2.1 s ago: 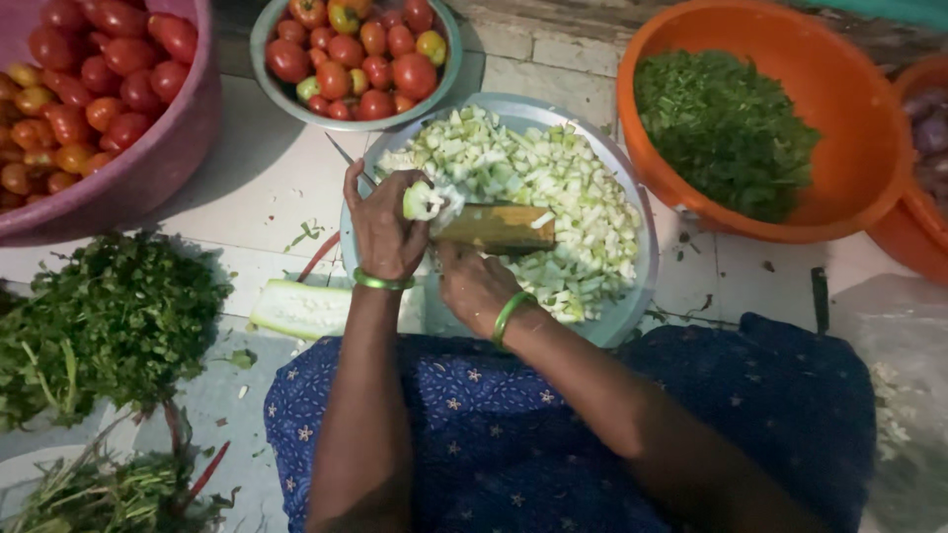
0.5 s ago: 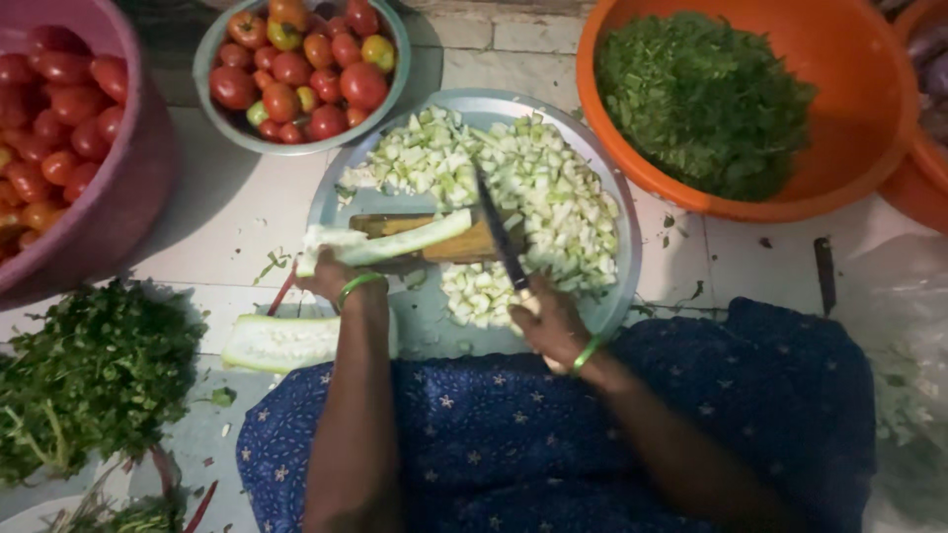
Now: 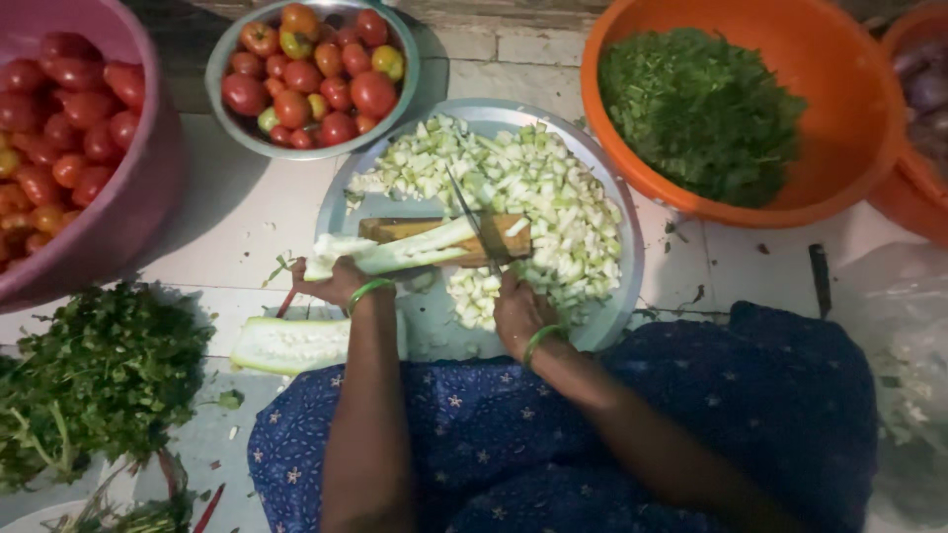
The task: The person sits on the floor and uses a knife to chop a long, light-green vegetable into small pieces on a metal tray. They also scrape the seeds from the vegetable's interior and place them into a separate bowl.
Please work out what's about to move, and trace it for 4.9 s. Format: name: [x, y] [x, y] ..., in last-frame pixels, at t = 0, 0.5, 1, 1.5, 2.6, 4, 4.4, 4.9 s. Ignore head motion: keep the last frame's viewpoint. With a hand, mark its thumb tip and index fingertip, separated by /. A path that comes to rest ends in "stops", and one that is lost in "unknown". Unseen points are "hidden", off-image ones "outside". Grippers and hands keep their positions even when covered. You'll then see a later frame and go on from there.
kitchen knife: [477, 230] [482, 239] [511, 218] [519, 255] [494, 217] [475, 214] [484, 221] [479, 223]
long pale gourd wedge: [394, 249] [398, 251] [430, 235] [429, 223] [449, 232] [459, 233] stops
left hand: [351, 256]/[302, 259] [347, 256]/[302, 252] [382, 245]/[338, 227] [418, 241]/[425, 217] [431, 248]/[439, 221] [456, 243]/[454, 225] [453, 246]/[455, 227] [455, 241]/[449, 219]
right hand: [501, 298]/[512, 278] [506, 300]/[512, 282] [526, 291]/[538, 275] [516, 294]/[526, 271] [517, 291]/[525, 275] [507, 275]/[512, 257] [509, 281]/[529, 238] [500, 280]/[510, 253]

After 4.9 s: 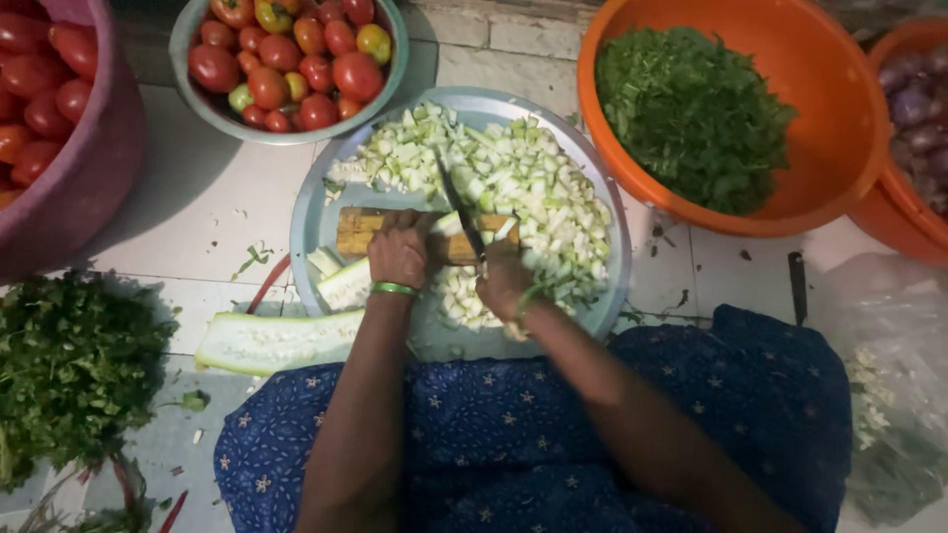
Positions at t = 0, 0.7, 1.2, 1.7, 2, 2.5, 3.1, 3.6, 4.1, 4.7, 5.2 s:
kitchen knife: [464, 219] [461, 221] [450, 214] [452, 212] [454, 214] [452, 209] [457, 198] [462, 215] [452, 211] [454, 207] [447, 211]
left hand: [440, 236]/[434, 214] [432, 235]/[430, 219] [433, 237]/[429, 215] [438, 234]/[435, 218] [431, 236]/[436, 215] [428, 238]/[434, 213] [428, 228]/[430, 210] [411, 239]/[414, 217] [419, 242]/[420, 219] [431, 236]/[425, 215] [428, 229]/[424, 211]
right hand: [484, 278]/[494, 251] [472, 271]/[481, 246] [483, 268]/[485, 257] [479, 268]/[484, 254] [484, 266]/[488, 251] [480, 269]/[486, 256] [479, 261]/[488, 229] [481, 272]/[486, 250] [482, 267]/[485, 258] [482, 262]/[485, 251] [478, 260]/[484, 248]

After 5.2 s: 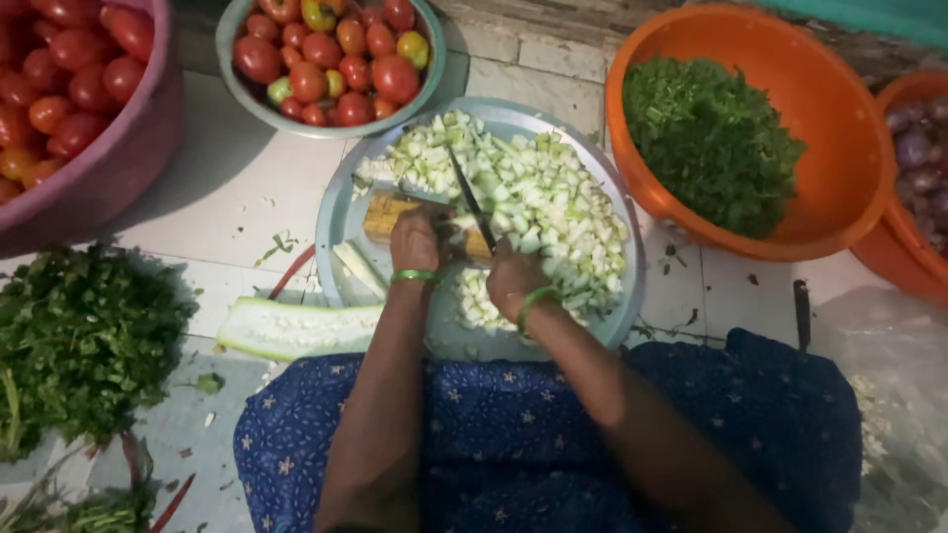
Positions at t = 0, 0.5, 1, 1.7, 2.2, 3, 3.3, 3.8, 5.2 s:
kitchen knife: [476, 212] [500, 201] [499, 226] [500, 201] [486, 225] [482, 203] [454, 205] [449, 212] [484, 206]
left hand: [455, 228]/[453, 210] [452, 224]/[456, 207] [440, 228]/[449, 208] [440, 225]/[441, 208] [436, 220]/[439, 201] [433, 221]/[435, 203] [431, 221]/[434, 203] [428, 216]/[432, 206] [467, 235]/[445, 212]
right hand: [501, 263]/[507, 252] [505, 265]/[514, 246] [498, 273]/[507, 251] [499, 269]/[508, 251] [490, 267]/[502, 241] [486, 268]/[495, 249] [479, 265]/[480, 241] [462, 266]/[471, 239] [512, 263]/[524, 248]

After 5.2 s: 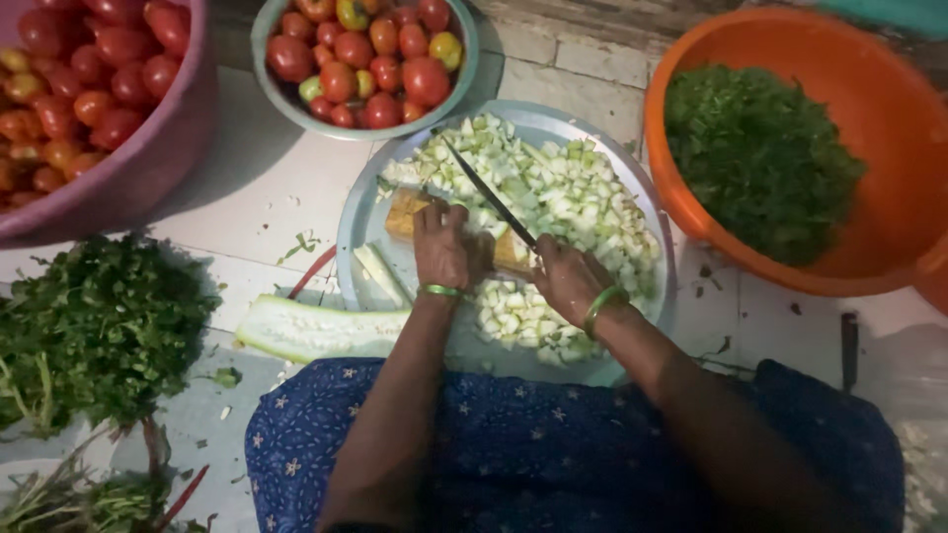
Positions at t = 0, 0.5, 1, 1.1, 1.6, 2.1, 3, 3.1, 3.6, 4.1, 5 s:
kitchen knife: [504, 212] [481, 230] [539, 207] [591, 214] [611, 219] [575, 230] [576, 225] [573, 225] [486, 218] [473, 202] [473, 208]
long pale gourd wedge: [477, 222] [467, 238] [454, 216] [454, 219] hidden hidden hidden hidden hidden hidden hidden
thin pale gourd strip: [381, 274] [381, 274] [381, 274] [381, 274] [381, 274] [380, 259] [403, 215] [417, 214] [441, 217] [443, 213] [435, 211]
left hand: [485, 241]/[464, 217] [474, 242]/[469, 220] [464, 235]/[442, 204] [469, 230]/[446, 195] [494, 210]/[494, 173] [394, 276]/[342, 252] [400, 232]/[387, 208] [417, 239]/[407, 193] [433, 221]/[442, 211] [431, 226]/[447, 206] [438, 235]/[447, 204]
right hand: [531, 271]/[544, 256] [533, 277]/[533, 266] [551, 275]/[553, 250] [587, 275]/[586, 256] [597, 274]/[604, 264] [576, 289]/[582, 275] [572, 287]/[585, 274] [568, 285]/[584, 270] [497, 275]/[515, 246] [495, 257]/[503, 238] [495, 264]/[503, 248]

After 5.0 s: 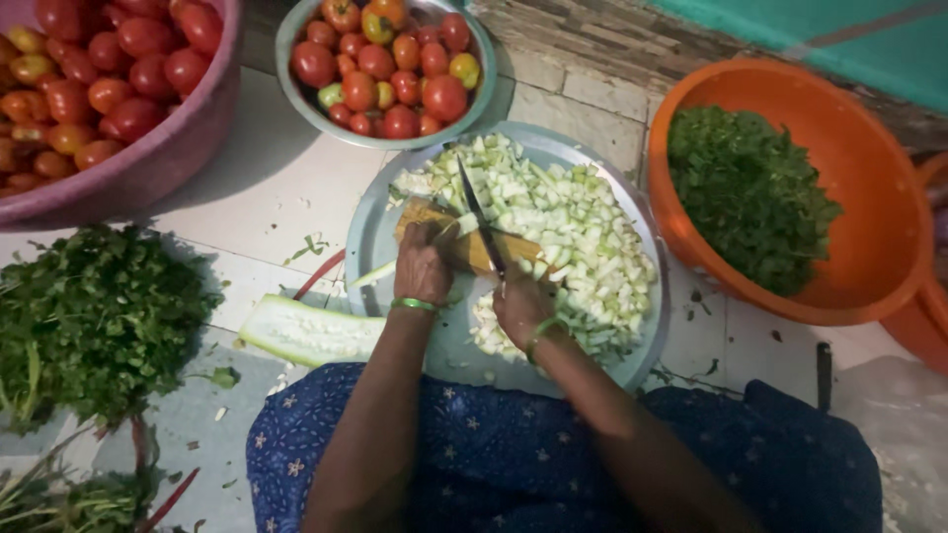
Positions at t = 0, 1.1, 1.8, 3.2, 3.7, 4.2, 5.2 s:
kitchen knife: [483, 230] [487, 234] [483, 229] [492, 228] [481, 228] [484, 226] [507, 210]
thin pale gourd strip: [452, 231] [458, 239] [455, 240] [462, 237] [466, 239] [470, 242] [470, 227]
right hand: [500, 287]/[509, 271] [506, 291]/[517, 265] [512, 282]/[516, 270] [512, 280]/[517, 267] [507, 284]/[514, 266] [509, 284]/[513, 260] [512, 272]/[520, 246]

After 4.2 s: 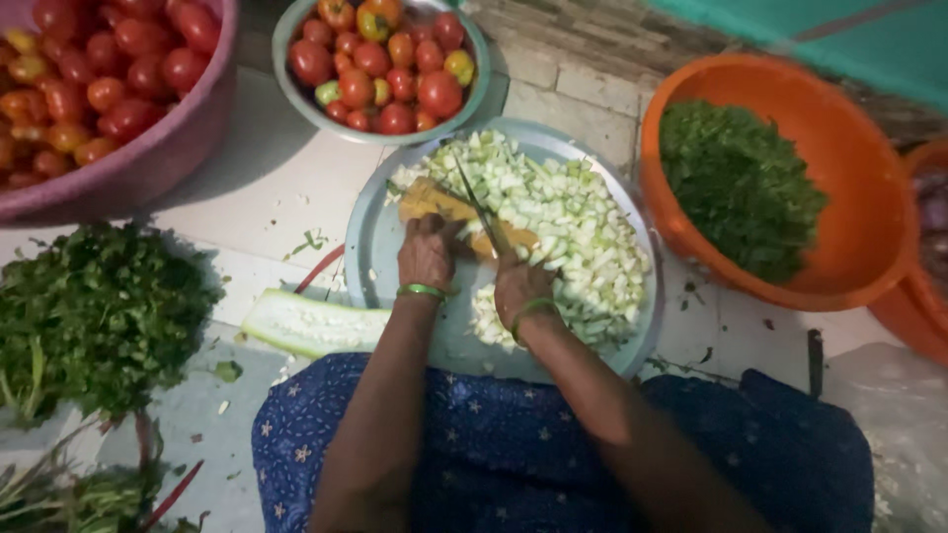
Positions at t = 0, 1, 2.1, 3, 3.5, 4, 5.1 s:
kitchen knife: [481, 216] [504, 200] [504, 207] [475, 226] [478, 222] hidden [644, 270]
left hand: [451, 245]/[461, 223] [443, 227]/[445, 215] [445, 222]/[444, 211] [448, 220]/[444, 213] [446, 217]/[447, 213] [524, 230]/[489, 196] [360, 340]/[375, 287]
right hand: [506, 273]/[510, 250] [510, 260]/[517, 236] [505, 261]/[512, 232] [489, 269]/[498, 243] [493, 272]/[504, 254] [570, 287]/[578, 276] [608, 302]/[616, 296]

